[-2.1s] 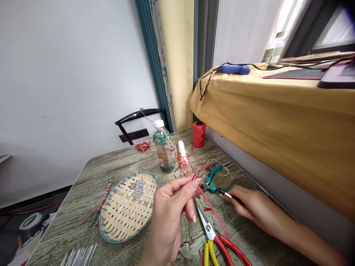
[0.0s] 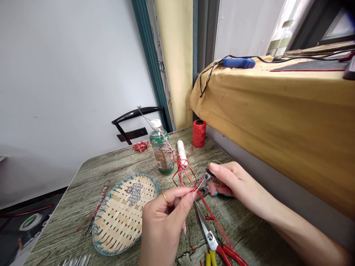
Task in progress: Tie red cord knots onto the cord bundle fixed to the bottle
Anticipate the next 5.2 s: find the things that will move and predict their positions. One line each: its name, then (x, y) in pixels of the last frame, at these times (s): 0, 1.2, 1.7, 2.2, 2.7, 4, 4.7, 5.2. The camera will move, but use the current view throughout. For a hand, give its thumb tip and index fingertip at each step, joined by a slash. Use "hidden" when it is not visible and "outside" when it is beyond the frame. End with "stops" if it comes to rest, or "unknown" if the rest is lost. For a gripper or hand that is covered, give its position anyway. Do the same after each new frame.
dark cigarette lighter: (214, 177) (226, 178) (215, 174) (216, 166) (210, 180) (228, 164) hidden hidden
length of red cord: (196, 188) (197, 195) (196, 197) (197, 192) (194, 191) (198, 198) (189, 210) (209, 205)
left hand: (193, 193)/(195, 192) (196, 195)/(200, 209) (197, 198)/(199, 212) (194, 191)/(195, 200) (189, 188)/(191, 193) (195, 192)/(195, 202) (186, 204)/(186, 214) (164, 196)/(162, 197)
right hand: (208, 164)/(216, 195) (200, 196)/(209, 201) (199, 195)/(202, 195) (203, 178)/(221, 188) (204, 168)/(217, 194) (206, 170)/(210, 176) (223, 197)/(219, 194) (220, 204)/(215, 205)

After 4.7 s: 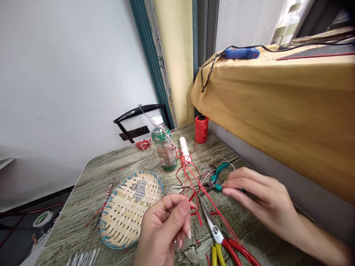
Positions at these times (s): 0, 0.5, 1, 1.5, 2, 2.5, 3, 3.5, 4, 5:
length of red cord: (195, 205) (215, 200) (209, 219) (215, 224) (197, 188) (197, 189) (198, 187) (196, 181) stops
left hand: (191, 199)/(192, 209) (168, 193)/(167, 193) (185, 212)/(187, 216) (216, 226)/(216, 234) (198, 191)/(200, 193) (198, 191)/(199, 193) (198, 191)/(200, 192) (194, 183)/(192, 179) (195, 179)/(195, 176) (199, 178)/(200, 177)
right hand: (228, 192)/(224, 189) (226, 199)/(222, 199) (222, 229)/(211, 233) (217, 219)/(205, 218) (203, 190)/(196, 191) (199, 189)/(195, 191) (200, 188)/(199, 188) (199, 182)/(199, 186) (199, 182)/(198, 184) (203, 182)/(207, 176)

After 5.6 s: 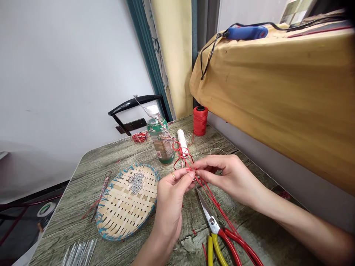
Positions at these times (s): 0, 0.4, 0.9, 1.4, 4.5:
length of red cord: (193, 173) (194, 175) (193, 174) (194, 175) (220, 199)
left hand: (196, 172)/(198, 169) (194, 172)/(197, 168) (194, 172)/(197, 165) (195, 177)/(199, 168) (172, 154)/(174, 156)

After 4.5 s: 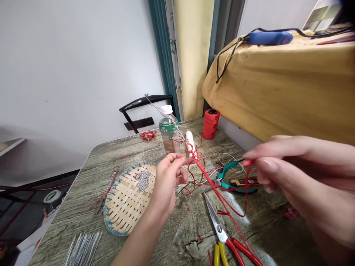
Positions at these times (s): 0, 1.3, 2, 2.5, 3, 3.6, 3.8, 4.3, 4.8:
length of red cord: (236, 207) (215, 176) (208, 174) (208, 173) (207, 172) (198, 170) stops
left hand: (186, 155)/(187, 157) (186, 158)/(186, 156) (188, 157)/(188, 158) (191, 159)/(192, 160) (189, 159)/(192, 159) (188, 156)/(191, 152) (191, 156)/(192, 152) (190, 157)/(191, 154) (190, 154)/(190, 155)

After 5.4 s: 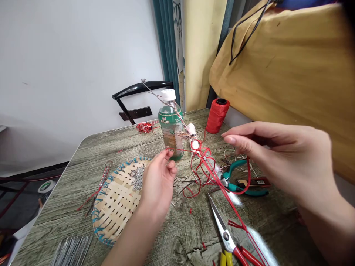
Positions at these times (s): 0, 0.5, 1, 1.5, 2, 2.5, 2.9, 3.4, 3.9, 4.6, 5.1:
length of red cord: (216, 174) (218, 176) (233, 179) (232, 172) (235, 190) (226, 172) (227, 171) (219, 166) (221, 166) (222, 166) (223, 162)
left hand: (169, 152)/(169, 150) (133, 153)/(126, 147) (178, 146)/(179, 144) (206, 156)/(206, 158) (204, 151)/(206, 156) (206, 153)/(208, 154) (203, 155)/(208, 154) (207, 155)/(209, 154) (205, 155)/(206, 156) (202, 153)/(206, 156) (196, 148)/(206, 155)

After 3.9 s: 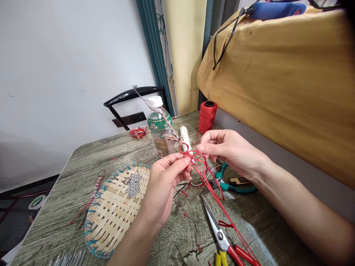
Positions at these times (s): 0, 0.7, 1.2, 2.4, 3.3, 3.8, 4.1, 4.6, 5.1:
length of red cord: (206, 167) (207, 167) (208, 163) (202, 165) (206, 168) (208, 165) (208, 165) (199, 152) (194, 158)
left hand: (191, 158)/(192, 159) (188, 156)/(193, 158) (182, 152)/(192, 158) (192, 158)/(194, 159) (193, 158)/(194, 159) (193, 158)/(194, 158) (193, 158)/(193, 159) (188, 164)/(188, 160) (181, 165)/(183, 162)
right hand: (198, 149)/(204, 150) (208, 159)/(208, 161) (206, 159)/(200, 161) (193, 156)/(191, 150) (196, 156)/(197, 156) (199, 148)/(205, 152) (198, 149)/(197, 142) (211, 134)/(212, 135) (221, 134)/(218, 135)

